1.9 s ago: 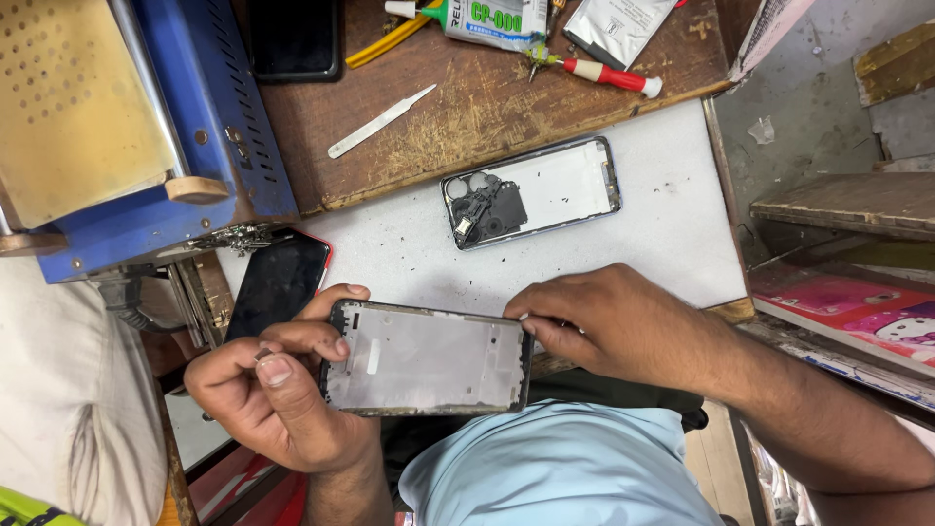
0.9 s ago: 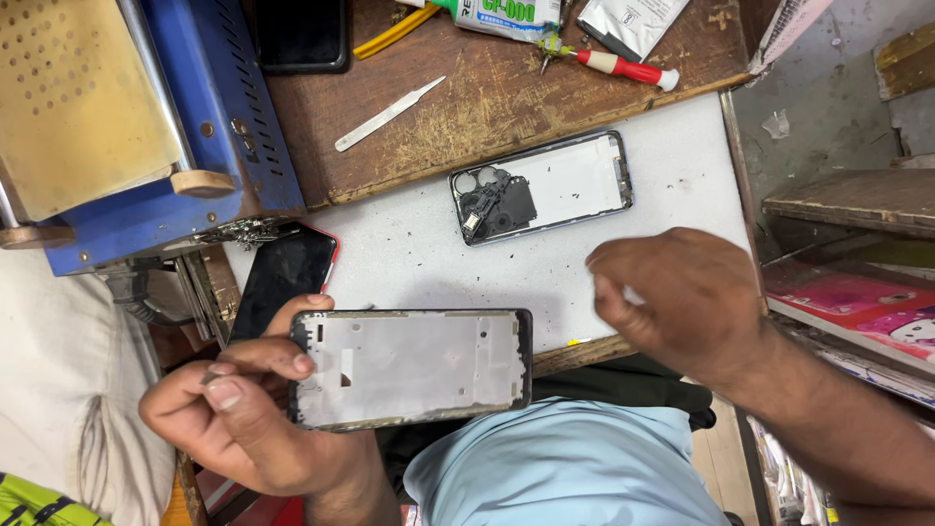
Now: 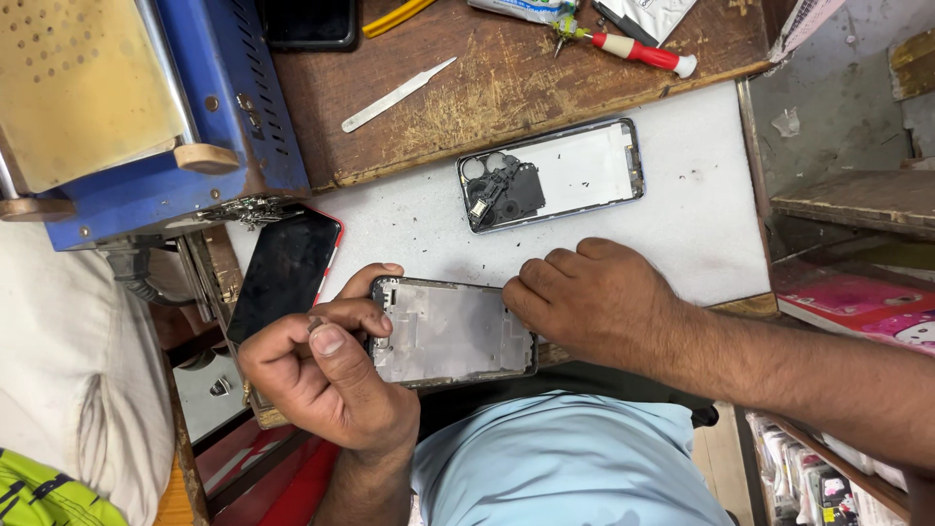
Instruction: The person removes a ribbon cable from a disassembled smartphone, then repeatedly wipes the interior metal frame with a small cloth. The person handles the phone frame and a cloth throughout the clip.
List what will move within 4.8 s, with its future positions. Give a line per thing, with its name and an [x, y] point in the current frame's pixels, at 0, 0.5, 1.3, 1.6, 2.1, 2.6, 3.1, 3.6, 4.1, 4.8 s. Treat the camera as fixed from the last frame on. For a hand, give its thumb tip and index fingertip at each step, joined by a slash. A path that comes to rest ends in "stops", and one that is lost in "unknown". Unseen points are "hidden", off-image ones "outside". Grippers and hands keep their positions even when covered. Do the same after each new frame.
grey phone mid-frame with black edges: [450, 332] [474, 307] [484, 305] [486, 307] [487, 311] [486, 309] [486, 307] [491, 307] [490, 301] [470, 310]
small thin metal scraper blade: [316, 321] [367, 285] [415, 264] [420, 260] [441, 264] [462, 268] [484, 271] hidden hidden hidden
left hand: [322, 334]/[316, 330] [380, 292]/[372, 284] [413, 266]/[402, 255] [425, 267]/[413, 258] [478, 279]/[466, 270] [474, 276]/[461, 268] [491, 275]/[477, 271] [427, 259]/[415, 255] [534, 296]/[522, 289] [456, 351]/[448, 347]
right hand: [537, 306]/[529, 290] [594, 284]/[613, 295] [543, 373]/[550, 316] [538, 377]/[548, 322] [537, 375]/[549, 320] [536, 375]/[548, 320] [536, 372]/[547, 318] [540, 373]/[549, 320] [545, 364]/[561, 324] [527, 387]/[563, 347]

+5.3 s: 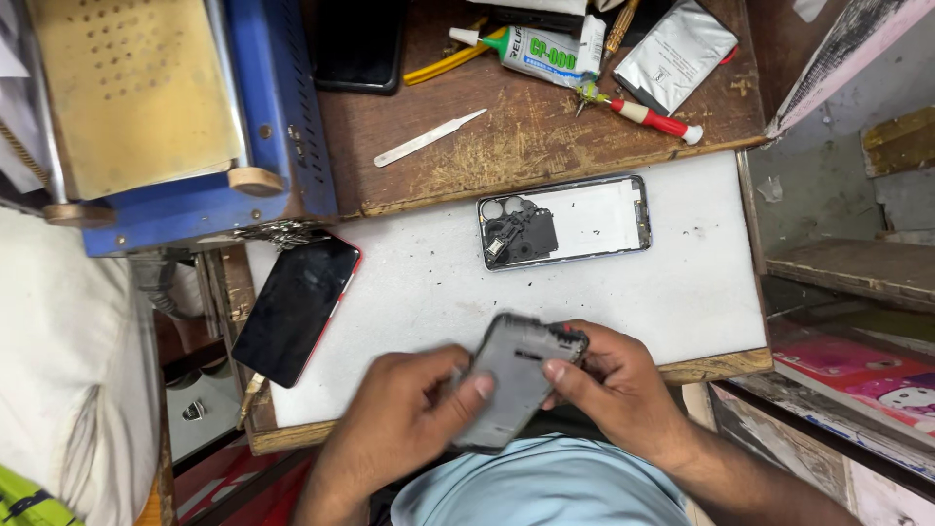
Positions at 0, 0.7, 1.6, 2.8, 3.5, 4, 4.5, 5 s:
grey phone mid-frame with black edges: [508, 380] [516, 329] [507, 336] [510, 344] [508, 345] [512, 349] [511, 339] [519, 354]
small thin metal scraper blade: hidden [519, 266] hidden hidden hidden [518, 275] [503, 320] hidden
left hand: [484, 383]/[477, 373] [517, 277]/[509, 259] [565, 301]/[556, 278] [571, 310]/[563, 295] [538, 290]/[531, 274] [514, 278]/[506, 267] [506, 314]/[498, 303] [507, 343]/[507, 325]
right hand: [554, 369]/[533, 344] [546, 339]/[538, 310] [554, 342]/[547, 326] [552, 351]/[545, 336] [552, 354]/[543, 328] [549, 355]/[540, 331] [559, 335]/[548, 290] [567, 309]/[596, 319]

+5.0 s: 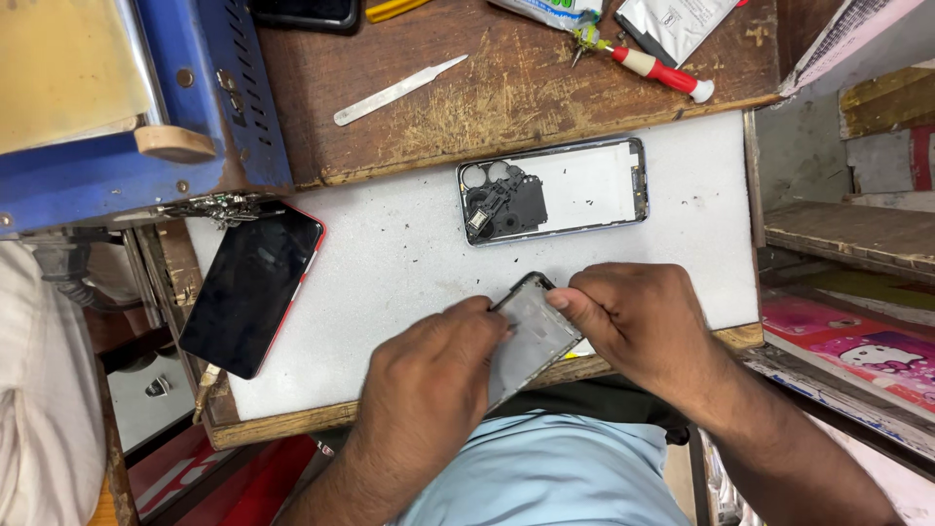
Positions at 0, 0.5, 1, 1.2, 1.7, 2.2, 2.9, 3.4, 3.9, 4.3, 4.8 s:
grey phone mid-frame with black edges: [505, 352] [502, 351] [511, 357] [513, 355] [517, 359] [515, 358] [502, 339] [509, 342] [502, 337] stops
left hand: [494, 343]/[494, 323] [482, 338]/[488, 322] [496, 351]/[504, 326] [495, 346]/[501, 327] [497, 350]/[506, 327] [491, 353]/[502, 328] [492, 317]/[481, 311] [490, 342]/[496, 320] [513, 342]/[501, 322] [504, 340]/[501, 315] [506, 336]/[498, 323]
right hand: [558, 300]/[588, 310] [546, 284]/[560, 283] [551, 279]/[555, 276] [569, 307]/[548, 269] [571, 305]/[551, 272] [567, 305]/[548, 271] [562, 263]/[577, 268] [549, 282]/[546, 256] [544, 279]/[550, 259] [537, 278]/[543, 259] [540, 278]/[540, 258]

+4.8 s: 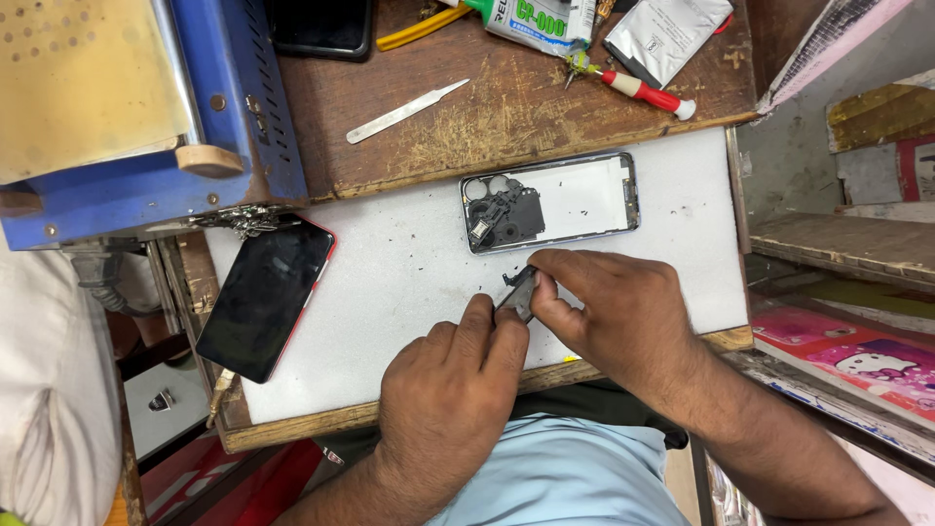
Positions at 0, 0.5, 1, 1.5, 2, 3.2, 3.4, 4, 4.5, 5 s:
grey phone mid-frame with black edges: [500, 333] [495, 334] [496, 332] [490, 328] [486, 321] [464, 366] [474, 371] [477, 369] [479, 364] [476, 361]
left hand: [509, 335]/[501, 322] [504, 331]/[496, 323] [499, 336]/[496, 320] [496, 330]/[491, 317] [482, 332]/[484, 312] [454, 332]/[443, 327] [464, 341]/[456, 334] [462, 342]/[456, 335] [469, 368]/[470, 341] [456, 354]/[457, 340]
right hand: [540, 280]/[540, 261] [535, 285]/[537, 262] [542, 287]/[538, 264] [527, 281]/[528, 260] [533, 280]/[523, 256] [579, 242]/[583, 213] [524, 298]/[507, 256] [525, 300]/[503, 273] [510, 301]/[523, 289] [510, 299]/[503, 273]

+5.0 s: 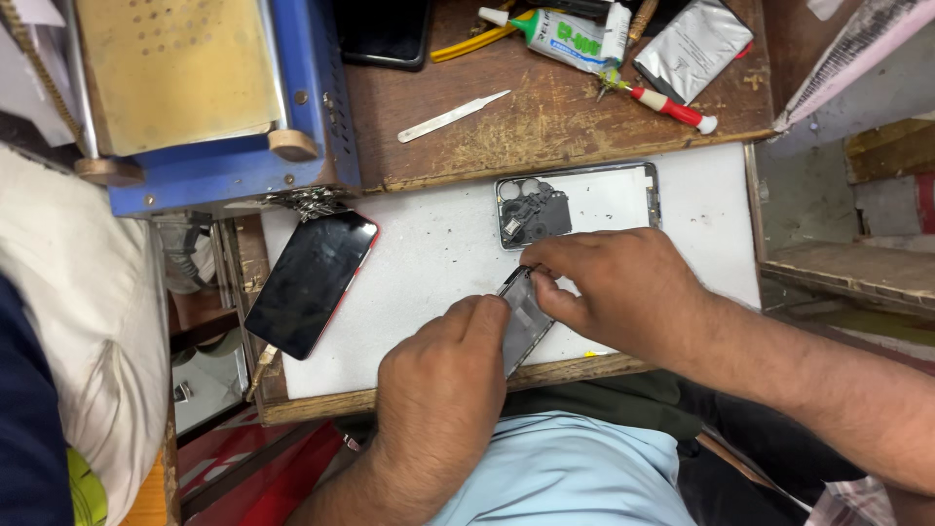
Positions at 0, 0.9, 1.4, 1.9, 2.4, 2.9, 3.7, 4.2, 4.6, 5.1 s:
grey phone mid-frame with black edges: [504, 342] [514, 346] [509, 332] [502, 336] [504, 332] [511, 359] [509, 356] [505, 357] [508, 361] [499, 358]
small thin metal scraper blade: hidden hidden hidden hidden hidden [487, 293] [498, 290] [483, 295] [470, 300] [453, 306]
left hand: [485, 333]/[488, 320] [499, 333]/[502, 311] [493, 312]/[496, 304] [482, 307]/[474, 299] [479, 309]/[468, 303] [486, 302]/[481, 289] [492, 295]/[490, 279] [492, 306]/[495, 282] [496, 304]/[497, 289] [444, 309]/[452, 290]
right hand: [537, 287]/[531, 263] [554, 285]/[563, 277] [538, 286]/[555, 282] [613, 273]/[603, 241] [550, 320]/[531, 277] [516, 324]/[493, 284] [515, 325]/[500, 277] [515, 328]/[498, 280] [516, 327]/[501, 282] [522, 328]/[504, 275]

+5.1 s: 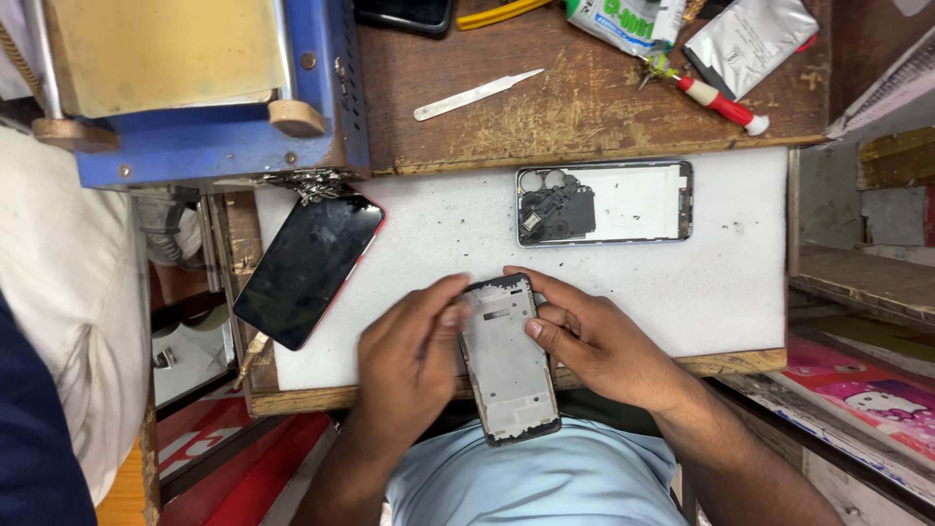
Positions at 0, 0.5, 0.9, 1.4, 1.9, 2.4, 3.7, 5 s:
grey phone mid-frame with black edges: [505, 358] [508, 326] [502, 326] [503, 326] [498, 331] [503, 333] [504, 331] [521, 351]
small thin metal scraper blade: [466, 305] [535, 297] [537, 291] [539, 284] [540, 277] hidden [499, 266] [436, 353]
left hand: [455, 308]/[466, 288] [530, 298]/[523, 285] [551, 293]/[548, 273] [549, 292]/[546, 273] [535, 281]/[529, 268] [501, 273]/[493, 266] [498, 274]/[492, 262] [460, 362]/[434, 343]
right hand: [533, 330]/[517, 270] [540, 320]/[530, 259] [542, 322]/[535, 259] [542, 324]/[534, 261] [542, 327]/[532, 266] [538, 332]/[529, 272] [541, 334]/[534, 274] [575, 344]/[573, 273]

